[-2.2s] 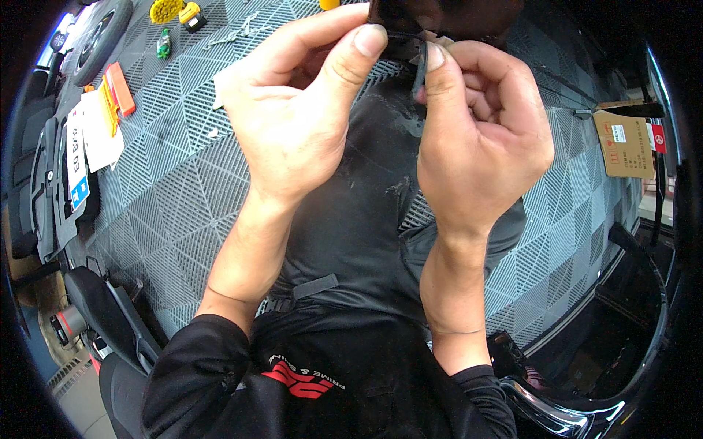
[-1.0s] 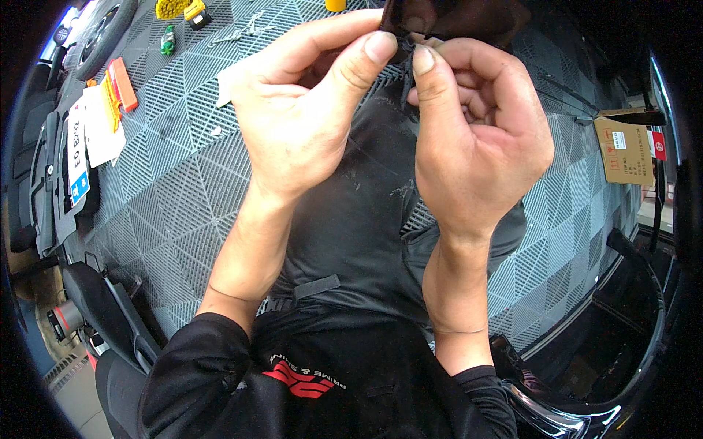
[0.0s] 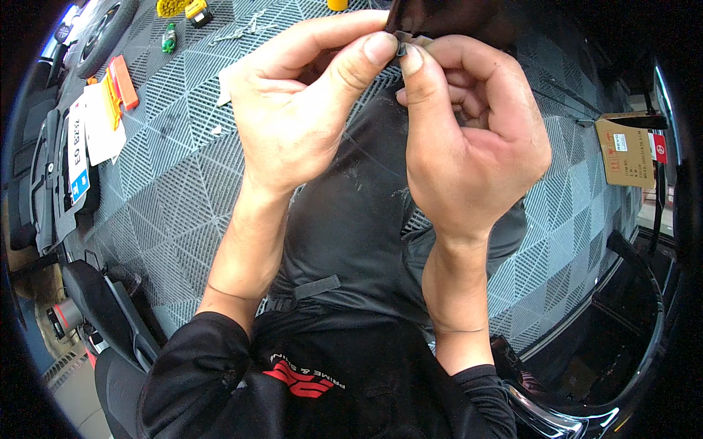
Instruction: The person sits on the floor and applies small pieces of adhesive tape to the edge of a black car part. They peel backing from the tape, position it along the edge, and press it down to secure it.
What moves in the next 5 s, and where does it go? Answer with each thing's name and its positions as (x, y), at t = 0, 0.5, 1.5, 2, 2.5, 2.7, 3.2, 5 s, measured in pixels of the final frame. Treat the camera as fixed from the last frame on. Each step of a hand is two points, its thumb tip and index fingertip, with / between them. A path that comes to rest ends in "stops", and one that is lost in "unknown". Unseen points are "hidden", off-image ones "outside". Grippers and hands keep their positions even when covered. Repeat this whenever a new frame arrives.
small metal razor blade: (403, 53) (376, 94) (448, 194) (441, 183) (459, 161) (524, 149) (567, 121) (569, 123)
glossy black car bumper panel: (459, 19) (467, 32) (517, 64) (515, 66) (469, 17) (472, 17) (599, 74) (599, 74)
left hand: (367, 47)/(361, 17) (353, 93)/(363, 58) (420, 43)/(402, 14) (440, 56)/outside (357, 34)/(345, 4) (311, 23)/(296, 5) (484, 146)/(476, 126) (583, 132)/(575, 110)
right hand: (411, 54)/(429, 40) (376, 105)/(392, 101) (452, 197)/(462, 197) (444, 187)/(461, 176) (454, 174)/(469, 152) (525, 156)/(527, 145) (572, 130)/(568, 122) (545, 120)/(574, 132)

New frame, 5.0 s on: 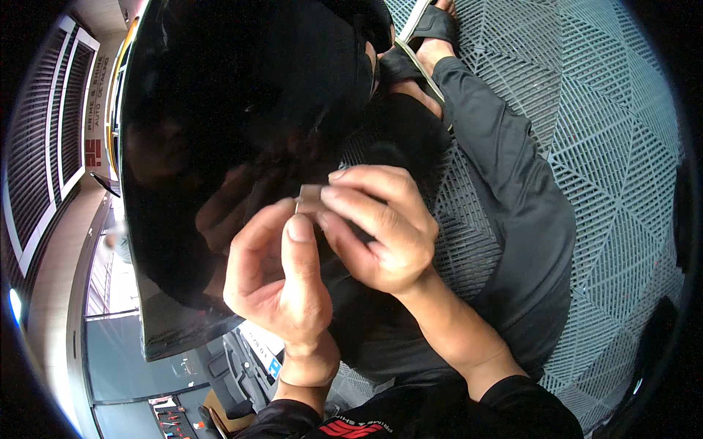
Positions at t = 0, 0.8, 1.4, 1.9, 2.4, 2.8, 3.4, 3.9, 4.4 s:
small metal razor blade: (311, 200) (299, 161) (302, 154) (303, 154) (304, 151) (303, 151) (305, 147) (305, 145) (305, 141)
left hand: (295, 219)/(285, 203) (273, 273)/(251, 237) (279, 273)/(264, 238) (318, 273)/(257, 216) (348, 312)/(235, 194) (353, 300)/(234, 188) (358, 298)/(236, 181) (358, 291)/(235, 179) (358, 284)/(234, 172)
right hand: (328, 208)/(329, 187) (314, 175)/(310, 153) (314, 167)/(315, 145) (316, 161)/(315, 144) (321, 161)/(317, 142) (319, 175)/(317, 145) (318, 173)/(318, 140) (322, 172)/(318, 137) (322, 162)/(320, 135)

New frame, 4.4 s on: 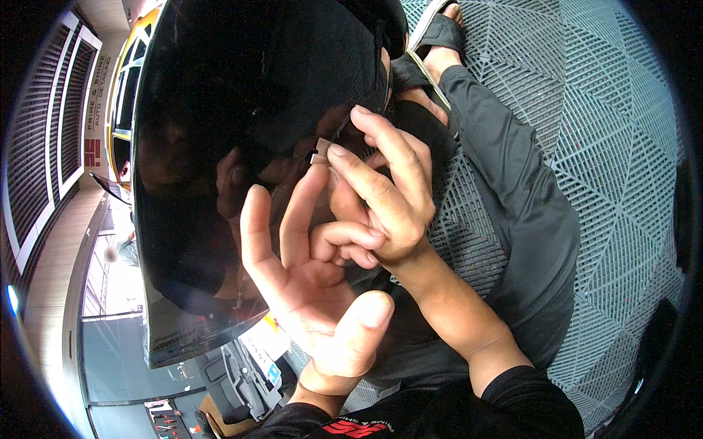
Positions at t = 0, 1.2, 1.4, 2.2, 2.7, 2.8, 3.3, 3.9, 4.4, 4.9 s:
small metal razor blade: (321, 151) (322, 144) (322, 144) (322, 141) (322, 139) (321, 140) (321, 138) (325, 133) (326, 131) (326, 128)
left hand: (388, 301)/(248, 182) (399, 293)/(245, 176) (401, 292)/(244, 177) (407, 299)/(243, 173) (403, 300)/(238, 173) (403, 300)/(238, 173) (410, 299)/(238, 170) (412, 293)/(239, 166) (417, 292)/(241, 162) (425, 288)/(243, 157)
right hand: (335, 173)/(338, 146) (338, 163)/(345, 138) (338, 161)/(345, 137) (340, 176)/(343, 138) (338, 179)/(342, 135) (338, 182)/(343, 136) (338, 182)/(345, 136) (341, 173)/(347, 132) (341, 175)/(349, 130) (344, 159)/(348, 125)

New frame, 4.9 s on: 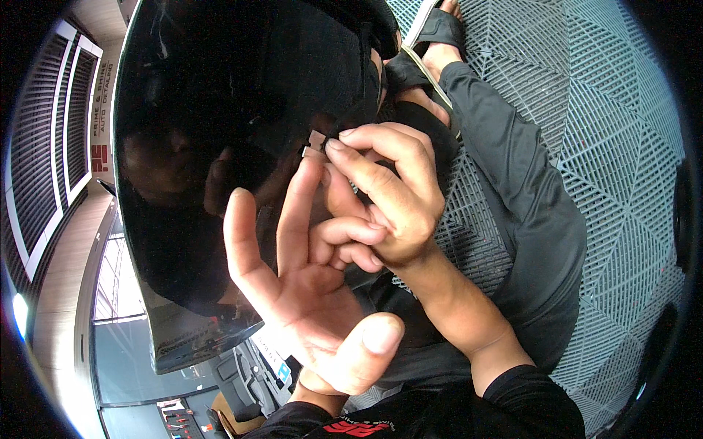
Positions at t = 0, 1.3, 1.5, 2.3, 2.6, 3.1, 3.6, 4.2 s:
small metal razor blade: (314, 145) (317, 132) (316, 130) (316, 131) (315, 129) (318, 124) (319, 121) (320, 117)
glossy black car bumper panel: (233, 150) (233, 150) (233, 150) (234, 136) stops
left hand: (398, 328)/(229, 185) (418, 305)/(236, 169) (424, 303)/(234, 167) (115, 276)/(82, 220) (134, 278)/(98, 198) (153, 292)/(111, 203) (158, 295)/(109, 204) (159, 296)/(112, 201)
right hand: (335, 175)/(335, 142) (339, 161)/(341, 132) (339, 155)/(341, 127) (336, 149)/(342, 127) (334, 147)/(342, 125) (333, 145)/(341, 125) stops

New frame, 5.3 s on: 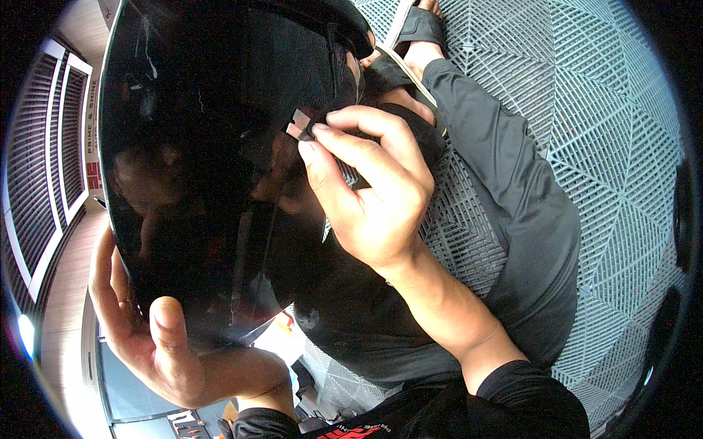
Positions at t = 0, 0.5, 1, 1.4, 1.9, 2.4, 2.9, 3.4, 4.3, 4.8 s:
small metal razor blade: (300, 125) (302, 122) (302, 120) (304, 118) (304, 119) (313, 118) (454, 106) (414, 57) (329, 59) (313, 62)
glossy black car bumper panel: hidden hidden (215, 155) (215, 155) (216, 152) (214, 158) (212, 162) (222, 141) (199, 153) (195, 151)
right hand: (313, 145)/(322, 129) (315, 141)/(326, 126) (317, 139)/(326, 128) (318, 138)/(326, 123) (321, 141)/(328, 126) (331, 131)/(339, 119) (463, 120)/(464, 106) (415, 68)/(421, 53) (336, 65)/(329, 47) (327, 67)/(320, 51)

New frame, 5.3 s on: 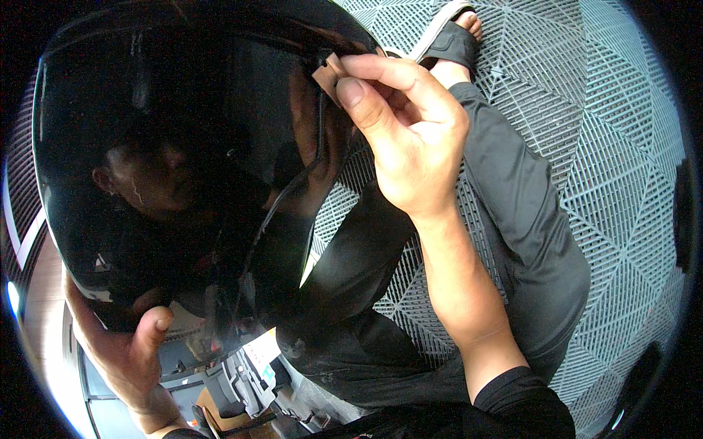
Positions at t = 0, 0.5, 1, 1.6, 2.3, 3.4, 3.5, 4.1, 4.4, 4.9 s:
left hand: (170, 317)/(74, 251) (167, 315)/(74, 253) (159, 312)/(77, 252) (155, 310)/(75, 256) (162, 314)/(74, 255) (172, 309)/(73, 251) (168, 314)/(70, 256) stops
right hand: (339, 85)/(341, 66) (338, 87)/(338, 72) (336, 88)/(333, 71) (335, 90)/(335, 72) (335, 89)/(333, 70) (341, 93)/(338, 75) (339, 97)/(336, 76) (337, 97)/(336, 78) stops

